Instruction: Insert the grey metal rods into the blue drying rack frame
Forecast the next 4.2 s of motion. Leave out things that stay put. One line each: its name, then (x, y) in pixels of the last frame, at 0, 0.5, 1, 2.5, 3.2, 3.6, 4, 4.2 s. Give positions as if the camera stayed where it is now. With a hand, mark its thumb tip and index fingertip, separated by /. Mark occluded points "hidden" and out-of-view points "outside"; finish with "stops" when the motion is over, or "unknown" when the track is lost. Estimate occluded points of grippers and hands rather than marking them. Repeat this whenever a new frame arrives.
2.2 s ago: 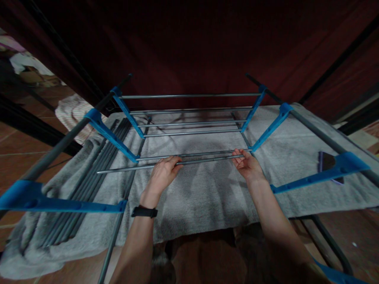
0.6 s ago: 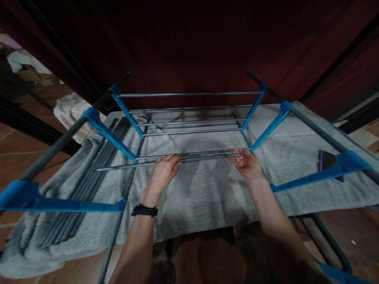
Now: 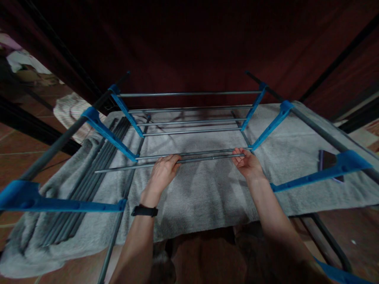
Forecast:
right hand: (241, 152)/(243, 150) (241, 153)/(243, 150) (240, 153)/(242, 150) (244, 152)/(246, 149) (246, 153)/(250, 148) (248, 153)/(252, 149) stops

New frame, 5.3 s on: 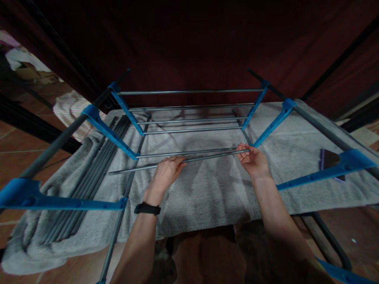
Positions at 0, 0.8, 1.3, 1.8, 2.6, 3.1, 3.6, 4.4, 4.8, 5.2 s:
grey metal rod: (186, 161) (189, 159) (194, 158) (196, 158) (193, 155) (185, 153) (184, 150) (181, 144) (182, 143) (184, 142)
left hand: (184, 164)/(185, 160) (181, 164)/(182, 159) (184, 165)/(187, 160) (183, 165)/(186, 160) (183, 160)/(186, 156) (183, 157)/(184, 151) (110, 155)/(107, 154) (121, 148)/(117, 154) (121, 151)/(117, 149) (128, 148)/(123, 141)
right hand: (247, 149)/(249, 146) (244, 146)/(243, 142) (240, 144)/(241, 143) (240, 144)/(242, 143) (240, 143)/(241, 142) (215, 146)/(215, 146) (214, 143)/(218, 145) (189, 150)/(186, 149) (158, 148)/(148, 144) (165, 146)/(151, 141)

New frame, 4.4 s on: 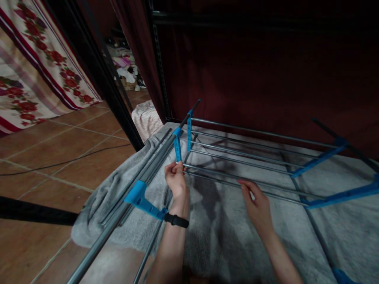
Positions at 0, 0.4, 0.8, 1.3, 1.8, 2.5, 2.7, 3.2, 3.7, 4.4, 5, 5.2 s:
grey metal rod: (236, 177) (236, 175) (236, 174) (244, 179) (240, 181) (242, 181) (242, 181) (237, 172) (239, 172) (243, 177) stops
left hand: (181, 162)/(175, 165) (179, 164)/(176, 160) (183, 161)/(180, 154) (183, 162)/(181, 156) (183, 161)/(179, 155) (183, 160)/(180, 156) (184, 161)/(180, 155) (183, 160)/(181, 157) (182, 161)/(181, 157) (183, 164)/(181, 157) (184, 167)/(183, 159) (184, 166)/(183, 160)
right hand: (243, 186)/(238, 182) (210, 171)/(201, 163) (216, 171)/(204, 161) (206, 179)/(196, 170) (205, 178)/(196, 170) (205, 178)/(197, 170) (206, 179)/(197, 170) (210, 167)/(199, 156) (211, 167)/(198, 155) (213, 172)/(201, 162) (211, 174)/(199, 165) (210, 175)/(199, 164)

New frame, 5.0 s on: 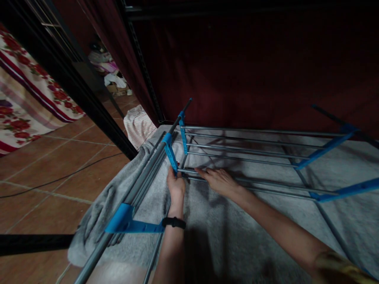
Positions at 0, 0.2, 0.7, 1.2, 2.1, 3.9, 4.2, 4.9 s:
left hand: (180, 173)/(179, 165) (180, 172)/(179, 165) (180, 171)/(179, 165) (180, 171)/(178, 164) (181, 169)/(179, 163) (236, 184)/(238, 181) (236, 185)/(237, 182) (235, 191)/(243, 184)
right hand: (209, 178)/(196, 170) (209, 179)/(196, 169) (207, 178)/(196, 169) (203, 177)/(195, 168) (209, 179)/(203, 170) (312, 199)/(311, 196) (314, 199)/(311, 198) unknown

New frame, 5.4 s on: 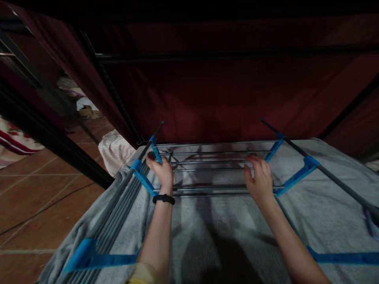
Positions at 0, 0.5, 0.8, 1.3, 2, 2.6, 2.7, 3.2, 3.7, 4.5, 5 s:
left hand: (164, 158)/(150, 152) (157, 149)/(154, 143) (157, 148)/(156, 143) (157, 147)/(156, 143) (158, 147)/(157, 144) (158, 147)/(157, 144) (158, 147)/(156, 143) (161, 150)/(154, 144) (191, 195)/(194, 184) (160, 197)/(158, 191) (160, 196)/(159, 195)
right hand: (247, 168)/(244, 159) (208, 146)/(208, 144) (205, 144)/(206, 144) (203, 144)/(204, 144) (201, 145)/(203, 142) (201, 143)/(201, 141) (200, 143)/(201, 142) (215, 155)/(210, 148) (285, 198)/(288, 191) (274, 196)/(276, 193) (274, 195)/(278, 194)

